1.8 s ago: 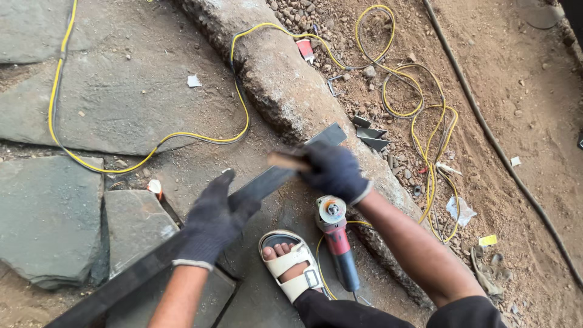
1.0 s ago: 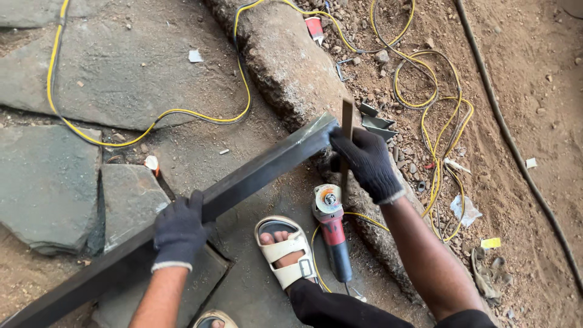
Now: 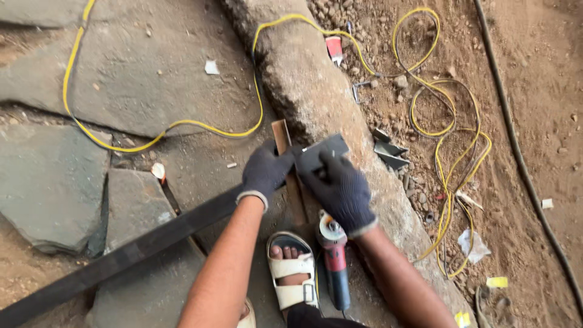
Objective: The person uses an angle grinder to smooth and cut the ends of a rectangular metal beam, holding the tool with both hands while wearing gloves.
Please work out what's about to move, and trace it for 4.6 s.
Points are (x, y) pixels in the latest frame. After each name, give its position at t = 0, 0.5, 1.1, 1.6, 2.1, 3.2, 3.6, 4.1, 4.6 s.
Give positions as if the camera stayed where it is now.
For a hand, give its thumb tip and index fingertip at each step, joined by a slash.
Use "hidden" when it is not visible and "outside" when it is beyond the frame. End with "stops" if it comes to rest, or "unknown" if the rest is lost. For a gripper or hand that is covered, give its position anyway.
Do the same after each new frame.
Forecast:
long dark rectangular metal beam: (169, 233) (172, 232) (178, 230) (175, 230) (186, 228) (192, 226) (191, 225) (194, 225) (195, 222)
rusty angle iron strip: (290, 171) (296, 162) (296, 163) (291, 154) stops
small white chalk piece: hidden hidden hidden hidden hidden (317, 147) (302, 146) (309, 145) (300, 144)
left hand: (301, 145)/(286, 149) (304, 161)/(286, 154) (306, 169)/(289, 163) (302, 159)/(281, 154) (302, 166)/(282, 152) (304, 168)/(281, 155) (304, 166)/(283, 154) (303, 163)/(280, 154) (303, 160)/(282, 153)
right hand: (297, 176)/(314, 155) (301, 200)/(312, 175) (303, 195)/(312, 176) (293, 177)/(301, 166) (334, 171)/(326, 152) (321, 155)/(321, 144) (309, 155)/(307, 142) (313, 152)/(310, 141) (307, 150)/(302, 142)

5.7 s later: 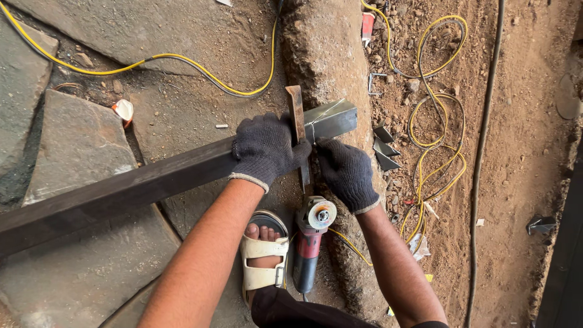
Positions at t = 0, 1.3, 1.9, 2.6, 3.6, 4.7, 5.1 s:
long dark rectangular metal beam: (169, 176) (173, 171) (173, 176) (168, 178) (146, 178) (121, 180) (134, 179)
rusty angle iron strip: (300, 138) (299, 137) (298, 139) (294, 134) (259, 185) (243, 226) (328, 179)
left hand: (307, 146)/(283, 128) (307, 145)/(282, 127) (307, 140)/(280, 133) (297, 127)/(275, 129) (250, 201)/(242, 194) (245, 188)/(237, 150) (281, 186)/(257, 144)
right hand: (321, 153)/(319, 142) (319, 143)/(317, 131) (347, 171)/(349, 161) (355, 163)/(359, 157) (313, 184)/(307, 171) (275, 230)/(271, 218) (346, 191)/(344, 183)

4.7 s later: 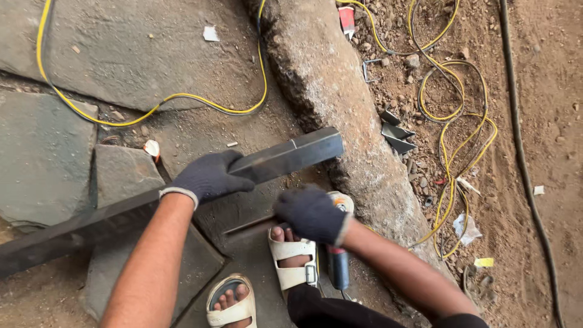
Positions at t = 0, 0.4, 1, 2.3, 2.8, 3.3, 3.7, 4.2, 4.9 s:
long dark rectangular metal beam: (155, 204) (162, 202) (171, 212) (179, 212) (182, 210) (181, 218) (165, 222) (160, 222) (165, 217)
rusty angle iron strip: (260, 224) (325, 167) (359, 146) (321, 177) (318, 188) (324, 182) (325, 183) (322, 182) (321, 179)
left hand: (252, 190)/(242, 159) (280, 182)/(257, 150) (303, 192)/(274, 162) (295, 168)/(270, 168) (284, 182)/(264, 171) (295, 174)/(276, 173) (293, 175)/(272, 174) (294, 173)/(272, 172) (293, 164)/(283, 164)
right hand: (290, 224)/(284, 213) (344, 174)/(342, 168) (378, 158)/(376, 156) (346, 194)/(356, 167) (358, 199)/(361, 172) (363, 195)/(364, 168) (362, 198)/(363, 167) (362, 197)/(360, 168) (359, 196)/(358, 169)

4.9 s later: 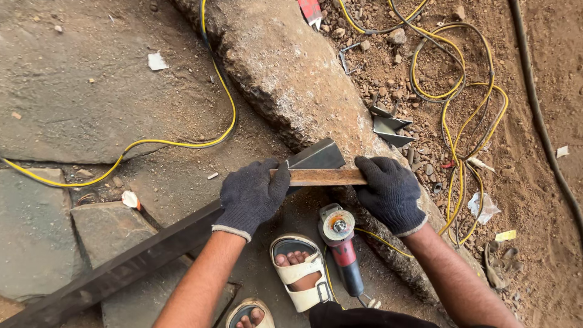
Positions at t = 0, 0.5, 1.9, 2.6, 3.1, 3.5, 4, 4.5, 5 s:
long dark rectangular metal beam: (169, 242) (171, 238) (215, 214) (205, 222) (204, 224) (203, 224) (204, 223) (207, 225) (210, 219)
left hand: (286, 168)/(277, 165) (285, 168)/(277, 163) (274, 178)/(270, 167) (275, 178)/(270, 169) (277, 178)/(270, 169) stops
right hand: (362, 187)/(358, 159) (362, 188)/(358, 161) (352, 195)/(357, 160) (354, 195)/(356, 162) (351, 193)/(355, 163) (355, 191)/(356, 161) (365, 186)/(362, 159) (330, 235)/(350, 232) (332, 224)/(343, 221)

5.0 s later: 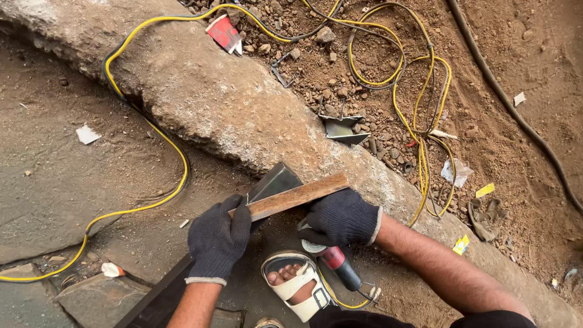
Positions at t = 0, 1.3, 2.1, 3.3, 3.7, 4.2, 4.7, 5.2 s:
long dark rectangular metal beam: (184, 272) (155, 299) (160, 298) (162, 292) (161, 291) stops
rusty angle iron strip: (290, 198) (280, 198) (292, 193) (294, 191) (294, 190) (286, 192) (277, 196) (283, 192)
small white chalk piece: hidden (272, 182) hidden hidden hidden hidden (252, 192) (252, 185)
right hand: (308, 236)/(319, 229) (282, 181)/(277, 175) (257, 145)/(257, 136) (256, 137)/(262, 132) (248, 134)/(252, 127) (261, 184)/(254, 173) (265, 193)/(249, 184) (265, 184)/(253, 172)

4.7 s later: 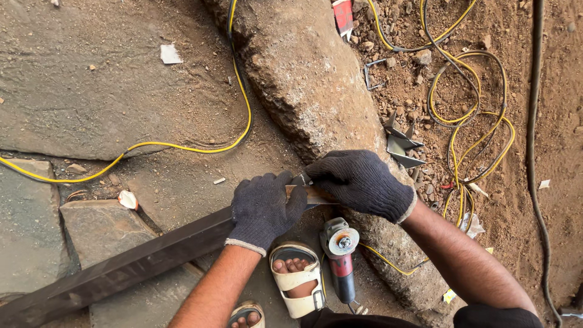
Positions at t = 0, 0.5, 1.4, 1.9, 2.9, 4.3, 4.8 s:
long dark rectangular metal beam: (178, 246) (179, 245) (181, 243) (183, 245) (215, 233) (189, 245) (187, 247)
rusty angle iron strip: (321, 196) (331, 194) (339, 193) (339, 193) (321, 205) stops
small white chalk piece: (310, 182) (317, 176) hidden hidden (361, 224) hidden hidden
left hand: (301, 191)/(288, 177) (300, 188)/(289, 179) (298, 189)/(289, 179) (298, 186)/(290, 179) (273, 198)/(268, 183) (280, 198)/(271, 187) (280, 199)/(270, 187)
right hand: (322, 188)/(309, 174) (330, 180)/(322, 164) (359, 221)/(350, 187) (358, 220)/(350, 190) (370, 219)/(360, 194) (373, 184)/(373, 174) (373, 184)/(372, 176)

